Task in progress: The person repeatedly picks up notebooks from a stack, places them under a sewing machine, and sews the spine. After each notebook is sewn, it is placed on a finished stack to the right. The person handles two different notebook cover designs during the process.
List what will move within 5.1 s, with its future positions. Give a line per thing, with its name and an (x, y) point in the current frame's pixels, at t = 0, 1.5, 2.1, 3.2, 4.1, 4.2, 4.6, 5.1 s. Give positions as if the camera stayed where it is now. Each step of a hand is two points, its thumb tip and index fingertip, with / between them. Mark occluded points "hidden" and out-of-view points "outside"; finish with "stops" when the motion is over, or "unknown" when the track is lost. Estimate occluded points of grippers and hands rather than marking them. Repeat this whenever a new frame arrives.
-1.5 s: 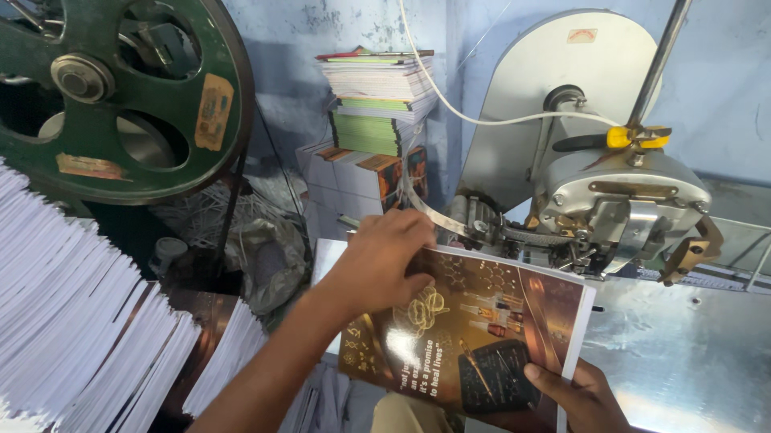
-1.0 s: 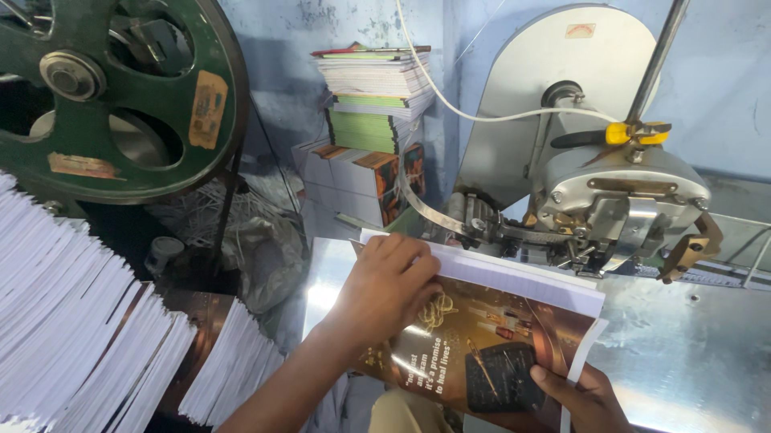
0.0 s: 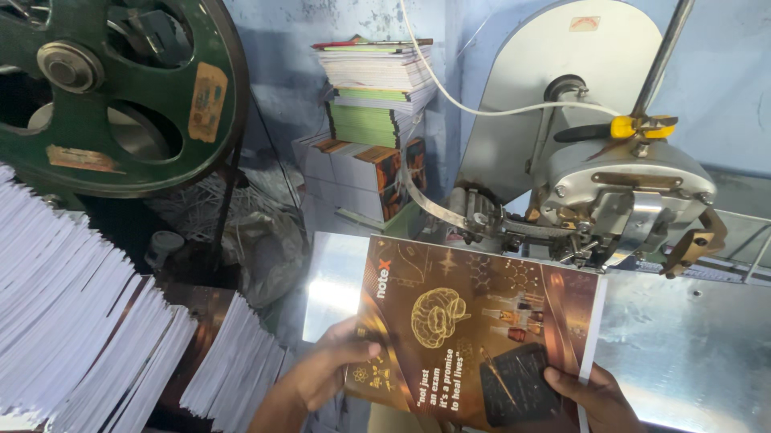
brown and gold notebook: (472, 337) (458, 355) (450, 333) (319, 311) (287, 293) (287, 280) (300, 276) (356, 294)
left hand: (374, 349)/(391, 326) (370, 417)/(368, 386) (374, 395)/(380, 362) (194, 290)/(200, 267) (180, 294)/(190, 272) (184, 293)/(194, 274) (217, 275)/(224, 255) (293, 251)/(298, 242)
right hand: (554, 373)/(543, 349) (566, 417)/(561, 365) (544, 305)/(500, 323) (459, 319)/(440, 296) (389, 298)/(375, 280) (387, 305)/(369, 285) (389, 288)/(375, 273) (428, 272)/(424, 257)

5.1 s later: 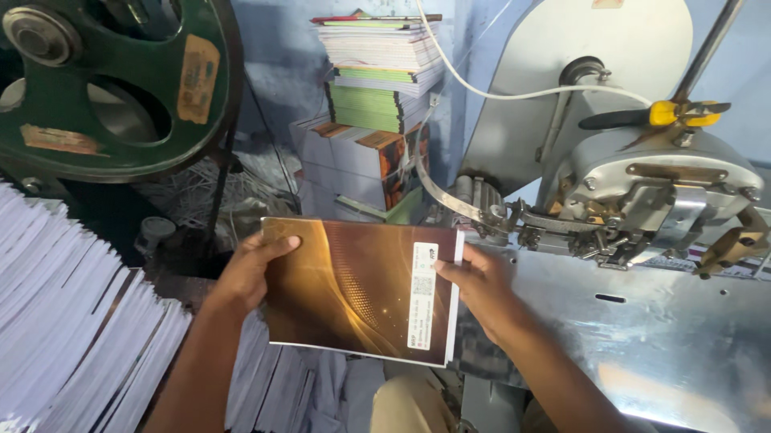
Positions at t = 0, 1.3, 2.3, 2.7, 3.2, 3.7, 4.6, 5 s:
brown and gold notebook: (361, 289) (452, 309) (517, 323) (541, 327) (564, 330) (571, 332) (576, 331) (591, 332)
left hand: (293, 242)/(298, 231) (399, 246)/(378, 225) (451, 259)/(427, 235) (476, 262)/(451, 236) (495, 265)/(471, 241) (500, 268)/(475, 242) (505, 266)/(479, 242) (514, 282)/(496, 244)
right hand: (439, 266)/(434, 249) (545, 263)/(558, 297) (613, 274)/(622, 303) (642, 280)/(650, 310) (665, 287)/(712, 278) (676, 294)/(682, 260) (681, 294)/(684, 258) (698, 296)/(703, 264)

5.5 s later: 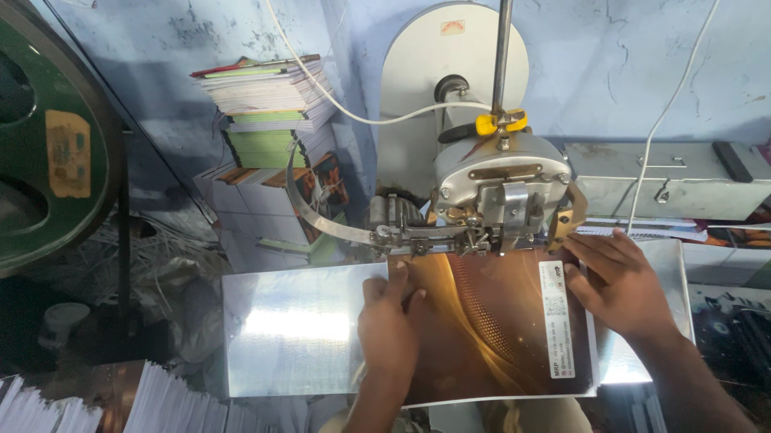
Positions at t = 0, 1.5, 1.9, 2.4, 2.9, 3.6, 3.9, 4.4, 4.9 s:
brown and gold notebook: (494, 325) (510, 323) (525, 322) (545, 321) (560, 320) (572, 319) (572, 320) (574, 318) (582, 319)
left hand: (421, 293)/(404, 269) (439, 292)/(421, 264) (441, 297)/(437, 265) (460, 297)/(456, 263) (478, 297)/(468, 267) (488, 298)/(478, 266) (489, 296)/(479, 264) (490, 296)/(480, 263) (496, 305)/(483, 266)
right hand: (571, 274)/(570, 240) (588, 267)/(586, 233) (589, 270)/(591, 235) (522, 281)/(523, 244) (534, 281)/(537, 242) (545, 281)/(557, 250) (547, 280)/(555, 249) (547, 279)/(556, 248) (561, 279)/(571, 246)

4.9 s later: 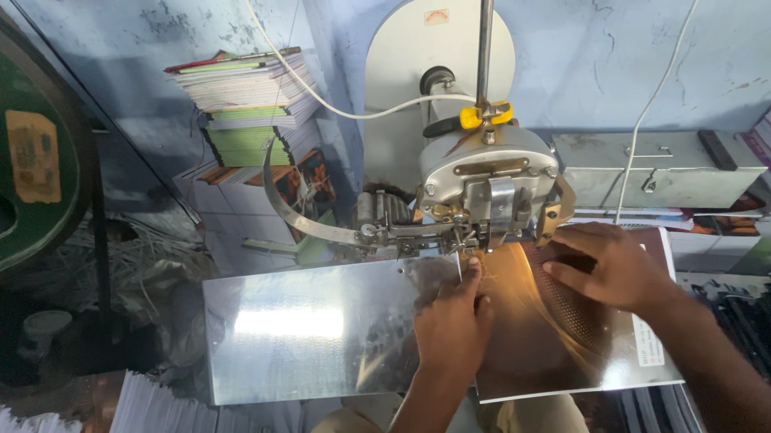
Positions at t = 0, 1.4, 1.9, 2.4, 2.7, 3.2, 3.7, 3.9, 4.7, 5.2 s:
brown and gold notebook: (572, 315) (660, 297) (704, 270) (749, 211) (743, 229) (751, 268) (756, 306) outside outside outside
left hand: (485, 303)/(472, 263) (484, 306)/(479, 263) (489, 307)/(480, 264) (492, 309)/(481, 264) (520, 319)/(495, 273) (704, 339)/(640, 296) (715, 321)/(678, 280) (692, 336)/(689, 298) (694, 351)/(698, 284) (701, 337)/(692, 266)
right hand: (551, 274)/(561, 241) (695, 264)/(697, 233) (740, 261)/(754, 237) (759, 259)/outside (754, 270)/outside (758, 304)/(756, 278) (726, 394)/(728, 347) (681, 424)/(713, 365) (769, 413)/outside outside

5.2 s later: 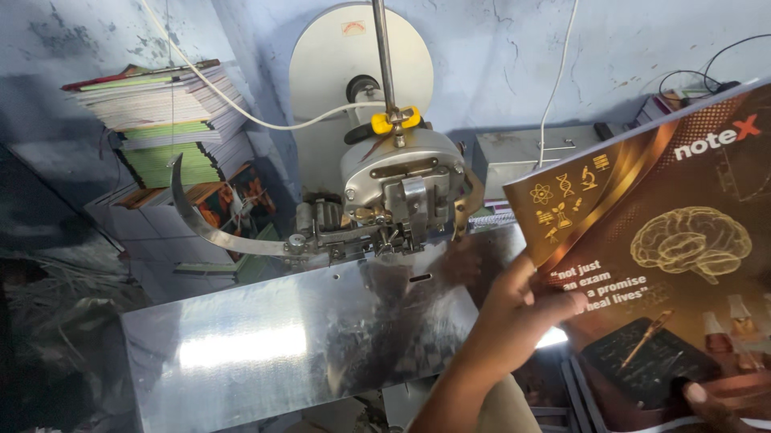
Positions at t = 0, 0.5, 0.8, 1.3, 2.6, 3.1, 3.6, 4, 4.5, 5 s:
brown and gold notebook: (663, 265) (714, 303) (709, 335) (654, 376) (639, 388) (639, 388) (639, 388) hidden hidden hidden
left hand: (578, 302)/(572, 242) (487, 259)/(488, 227) (472, 264)/(481, 243) (468, 270)/(477, 251) (442, 277)/(455, 266) (429, 279)/(444, 275) (416, 288)/(428, 278) (410, 281)/(421, 273) (406, 283)/(417, 277) (395, 292)/(401, 276)
right hand: (682, 355)/(707, 323) (710, 356)/(732, 331) (687, 363)/(706, 343) (648, 369)/(659, 358) (619, 336)/(610, 340) (633, 295)/(630, 281) (545, 279)/(537, 260) (514, 277)/(512, 251) (473, 266)/(470, 236) (449, 263)/(460, 233)

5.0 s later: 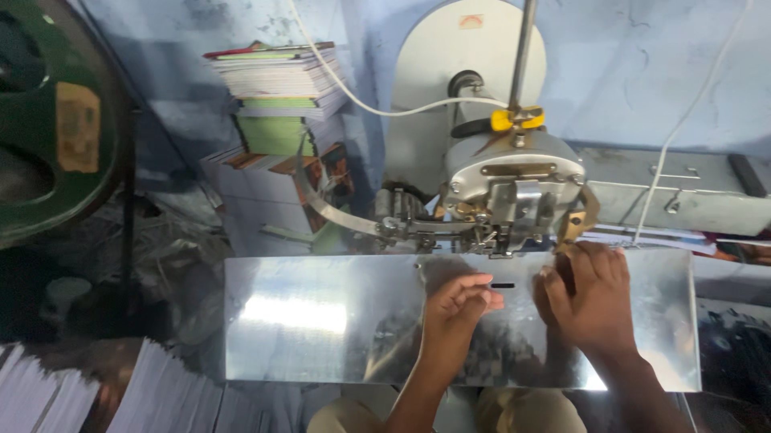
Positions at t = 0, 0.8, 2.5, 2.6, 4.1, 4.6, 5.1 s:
left hand: (484, 294)/(491, 280) (311, 319)/(285, 263) outside outside outside outside outside
right hand: (548, 276)/(564, 248) (546, 280)/(568, 264) unknown

